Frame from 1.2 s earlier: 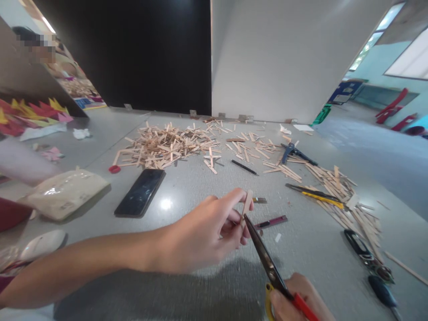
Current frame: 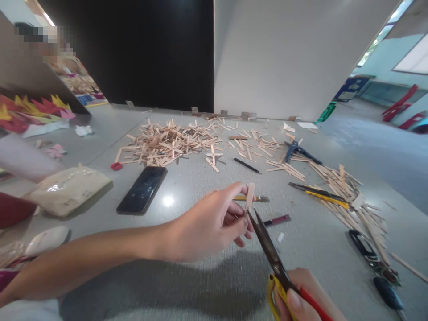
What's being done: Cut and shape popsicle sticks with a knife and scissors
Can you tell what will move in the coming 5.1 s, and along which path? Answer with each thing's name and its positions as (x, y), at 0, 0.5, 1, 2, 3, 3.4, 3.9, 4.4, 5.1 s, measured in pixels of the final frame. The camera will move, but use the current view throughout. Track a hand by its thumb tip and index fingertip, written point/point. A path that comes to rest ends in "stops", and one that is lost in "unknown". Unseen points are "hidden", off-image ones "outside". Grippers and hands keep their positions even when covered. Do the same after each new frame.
wooden popsicle stick: (249, 200) (248, 201) (235, 195) (220, 210) (243, 204) (246, 210) (247, 212) (248, 216) (249, 220)
slim yellow craft knife: (255, 199) (255, 199) (255, 199) (254, 199) (253, 222) (252, 224) stops
left hand: (253, 220)/(252, 209) (246, 215)/(251, 209) (238, 196)/(239, 204) (232, 185)/(224, 192) (245, 212)/(238, 233) (247, 218)/(237, 241) (246, 221)/(237, 243) (245, 225)/(234, 245) (245, 227)/(234, 246)

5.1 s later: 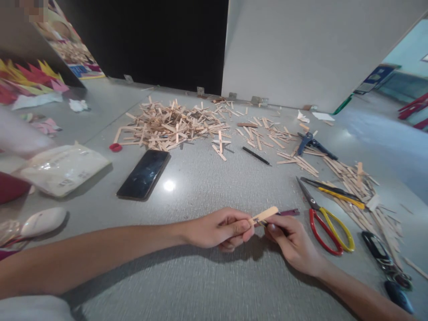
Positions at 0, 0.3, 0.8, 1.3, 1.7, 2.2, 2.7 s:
wooden popsicle stick: (263, 216) (261, 211) (265, 226) (263, 216) (262, 208) (265, 179) (288, 201)
slim yellow craft knife: (276, 228) (275, 229) (279, 234) (282, 230) (284, 221) (294, 258) (294, 258)
left hand: (259, 224)/(243, 241) (259, 221)/(242, 238) (261, 232)/(240, 248) (259, 228)/(240, 241) (261, 217)/(244, 232) (254, 184)/(237, 188) (274, 168)/(268, 182)
right hand: (265, 221)/(248, 229) (266, 221)/(249, 223) (263, 226)/(255, 241) (268, 222)/(265, 241) (266, 212)/(257, 224) (312, 219)/(307, 222) (316, 216)/(318, 215)

